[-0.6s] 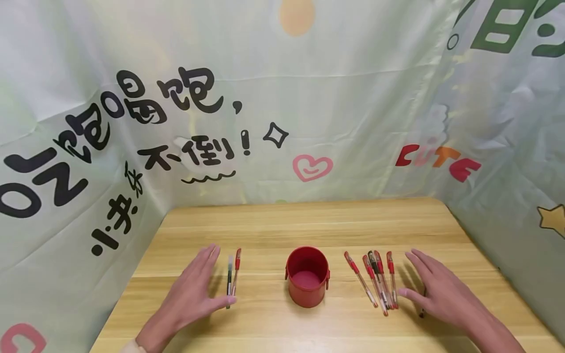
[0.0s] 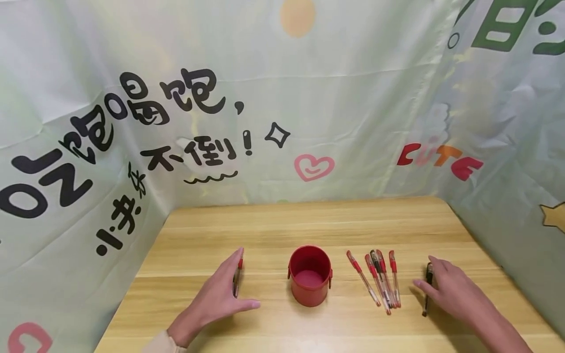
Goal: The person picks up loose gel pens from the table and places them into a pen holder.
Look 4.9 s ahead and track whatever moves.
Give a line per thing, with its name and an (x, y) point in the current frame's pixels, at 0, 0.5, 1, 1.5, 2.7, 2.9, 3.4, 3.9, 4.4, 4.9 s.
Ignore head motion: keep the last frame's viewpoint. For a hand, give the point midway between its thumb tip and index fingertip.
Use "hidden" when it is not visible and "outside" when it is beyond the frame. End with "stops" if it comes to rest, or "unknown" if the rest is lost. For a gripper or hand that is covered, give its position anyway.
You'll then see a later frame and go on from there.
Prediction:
black gel pen: (427, 288) (427, 288) (427, 288) (428, 286) (440, 281) (435, 277) (416, 260) (391, 246) (366, 235) (338, 233)
left hand: (257, 275) (281, 273) (301, 272) (306, 270) (314, 272) stops
right hand: (428, 270) (434, 277) (433, 278) (436, 280) (439, 266) (437, 260) (420, 248) (399, 236) (374, 229) (345, 227)

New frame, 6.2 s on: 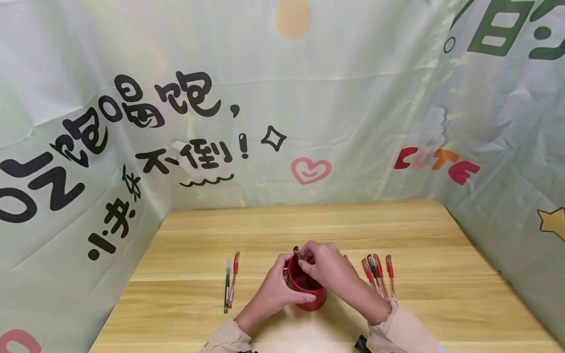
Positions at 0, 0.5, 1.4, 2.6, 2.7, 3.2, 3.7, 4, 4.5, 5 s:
red gel pen: (391, 281) (391, 281) (391, 281) (391, 281) (391, 281) (391, 281) (391, 283) (397, 284) (402, 287) (400, 277)
right hand: (305, 261) (303, 264) (304, 260) (392, 250) (395, 253) (399, 261) (400, 274) (400, 276) (402, 278) (397, 264)

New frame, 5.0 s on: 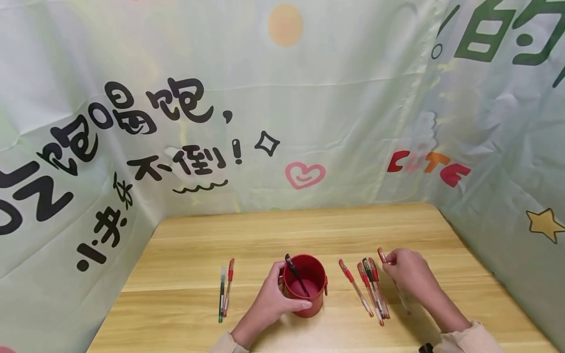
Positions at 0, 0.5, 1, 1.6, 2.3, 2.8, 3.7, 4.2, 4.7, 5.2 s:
red gel pen: (395, 280) (379, 270) (358, 258) (335, 244) (312, 250) (303, 262) (299, 274) stops
right hand: (392, 267) (379, 258) (359, 247) (337, 238) (315, 244) (305, 256) (297, 270) (298, 271) (301, 264) (323, 254)

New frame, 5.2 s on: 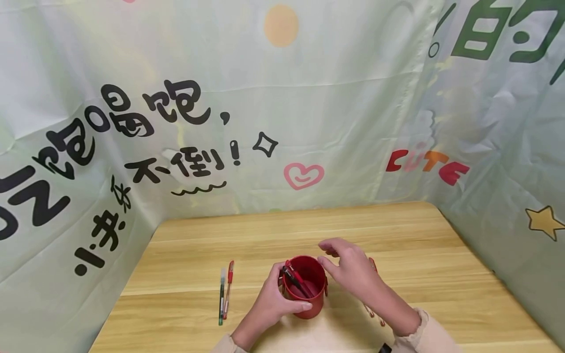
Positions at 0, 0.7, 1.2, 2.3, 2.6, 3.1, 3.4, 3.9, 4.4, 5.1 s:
red gel pen: (379, 288) (379, 288) (379, 288) (385, 290) (387, 291) (387, 293) (387, 286) (376, 270) (355, 256) (324, 248)
right hand: (323, 255) (363, 254) (377, 260) (385, 274) (384, 276) (385, 277) (386, 270) (375, 253) (357, 242) (329, 237)

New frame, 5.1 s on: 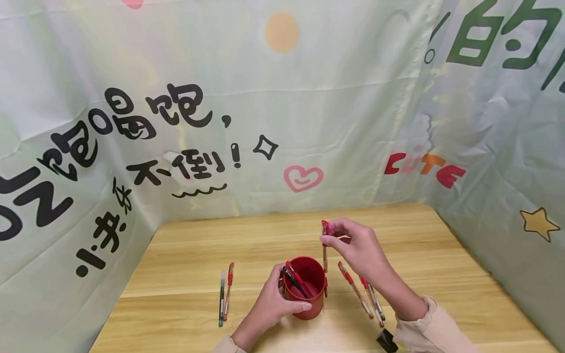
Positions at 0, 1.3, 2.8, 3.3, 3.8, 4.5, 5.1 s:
red gel pen: (325, 246) (302, 269) stops
black gel pen: (377, 301) (377, 301) (377, 301) (377, 301) (377, 301) (377, 301) (372, 289)
right hand: (328, 238) (298, 260) (300, 267) (308, 257) (329, 249) (369, 267) (376, 274)

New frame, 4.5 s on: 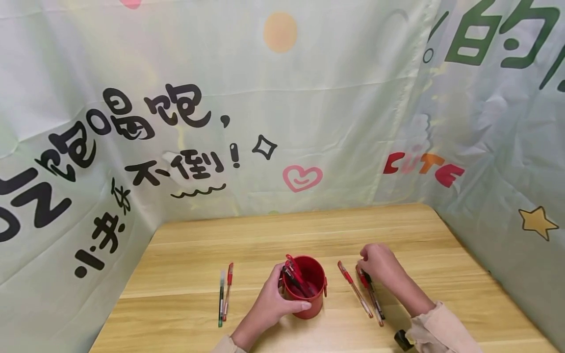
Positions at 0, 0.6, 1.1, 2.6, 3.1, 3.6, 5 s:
black gel pen: (373, 291) (372, 290) (379, 289) (346, 247) (328, 238) (309, 239) (300, 265)
right hand: (368, 266) (376, 274) (378, 274) (350, 231) (334, 223) (313, 228) (298, 254)

